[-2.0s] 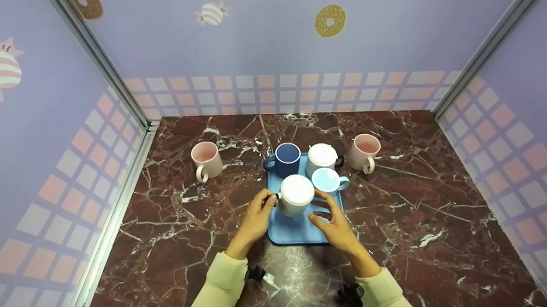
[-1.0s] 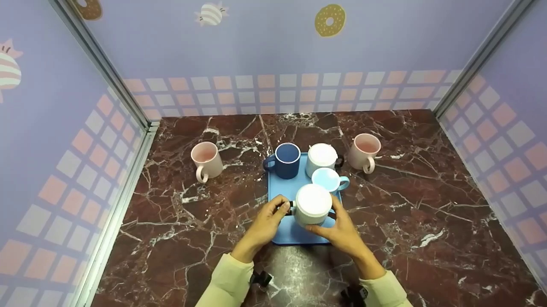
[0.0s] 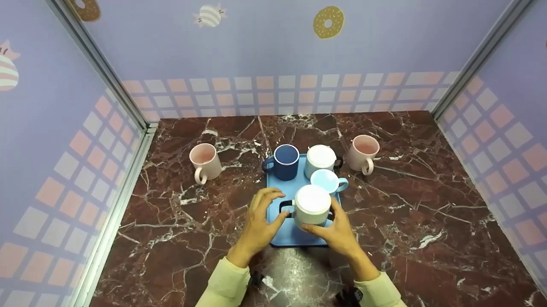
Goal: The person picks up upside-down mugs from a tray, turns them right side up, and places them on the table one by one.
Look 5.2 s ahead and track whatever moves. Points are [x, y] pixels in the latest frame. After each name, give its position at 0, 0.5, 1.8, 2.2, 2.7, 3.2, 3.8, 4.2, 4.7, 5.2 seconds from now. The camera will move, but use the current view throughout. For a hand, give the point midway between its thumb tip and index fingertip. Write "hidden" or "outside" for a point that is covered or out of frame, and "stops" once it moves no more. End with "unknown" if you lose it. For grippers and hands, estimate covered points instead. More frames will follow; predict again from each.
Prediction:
left hand: [285, 200] [287, 212] [288, 214] [287, 214] [287, 211] [287, 205] [287, 201] [285, 202] [284, 202] [280, 200]
right hand: [307, 206] [308, 204] [319, 196] [321, 197] [311, 208] [309, 207] [309, 206] [309, 208] [314, 209] [321, 210]

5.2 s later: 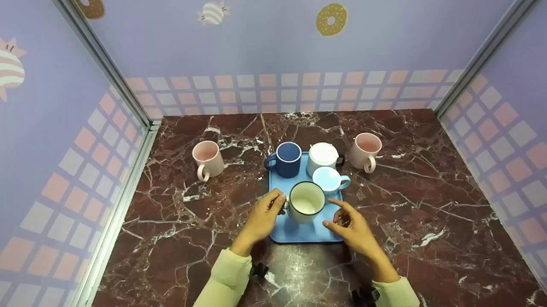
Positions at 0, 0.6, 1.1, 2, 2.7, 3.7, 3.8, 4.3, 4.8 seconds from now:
white mug with black rim and handle: [305, 202] [298, 199] [278, 186] [248, 169] [240, 163] [236, 159] stops
left hand: [282, 197] [274, 194] [255, 186] [234, 178] [232, 172] [230, 168] [230, 167] [228, 167] [231, 176]
right hand: [322, 207] [335, 211] [340, 214] stops

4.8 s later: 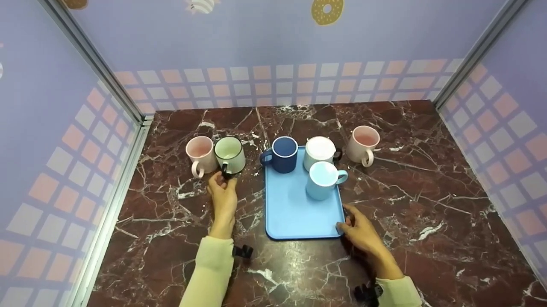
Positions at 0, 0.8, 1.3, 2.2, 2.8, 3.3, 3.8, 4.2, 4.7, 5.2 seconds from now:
light blue mug: [322, 181] [322, 181] [322, 181] [321, 182] [315, 189] [311, 192] [308, 194] [308, 195] [307, 197] [308, 201]
left hand: [226, 172] [275, 183] [302, 179] [315, 180] [308, 186] [303, 191] [301, 193] stops
right hand: [336, 210] [342, 197] [344, 176] [337, 176] [336, 180] [329, 182] [328, 184] stops

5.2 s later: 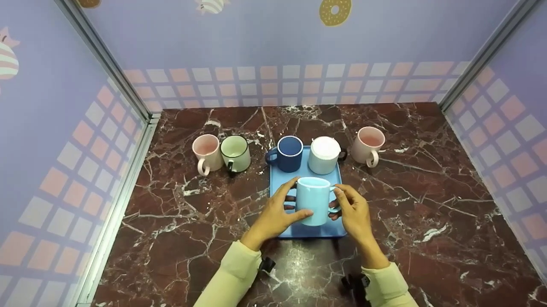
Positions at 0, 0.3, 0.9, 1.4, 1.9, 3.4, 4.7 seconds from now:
left hand: [302, 191] [303, 198] [307, 199] [304, 196] [303, 192] [311, 194] [313, 202]
right hand: [330, 185] [332, 184] [328, 191] [326, 198] [328, 208] [330, 201] [326, 199]

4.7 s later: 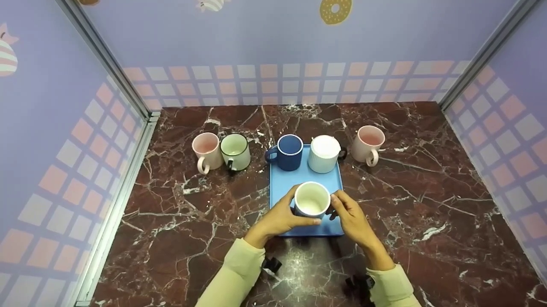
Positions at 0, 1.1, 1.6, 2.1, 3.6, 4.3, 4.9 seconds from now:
light blue mug: [312, 202] [316, 202] [322, 200] [337, 194] [402, 163] [406, 148] [398, 142]
left hand: [312, 200] [284, 197] [268, 196] stops
right hand: [326, 198] [332, 197] [337, 195] [353, 192] [412, 172] [410, 156] [401, 149]

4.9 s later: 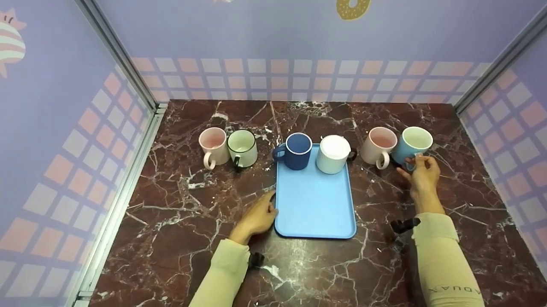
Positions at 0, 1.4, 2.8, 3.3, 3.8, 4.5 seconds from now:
left hand: [273, 195] [273, 195] [272, 190] [271, 175] [272, 159] [275, 148]
right hand: [414, 153] [408, 156] [379, 182] [349, 180] [325, 169] [307, 162]

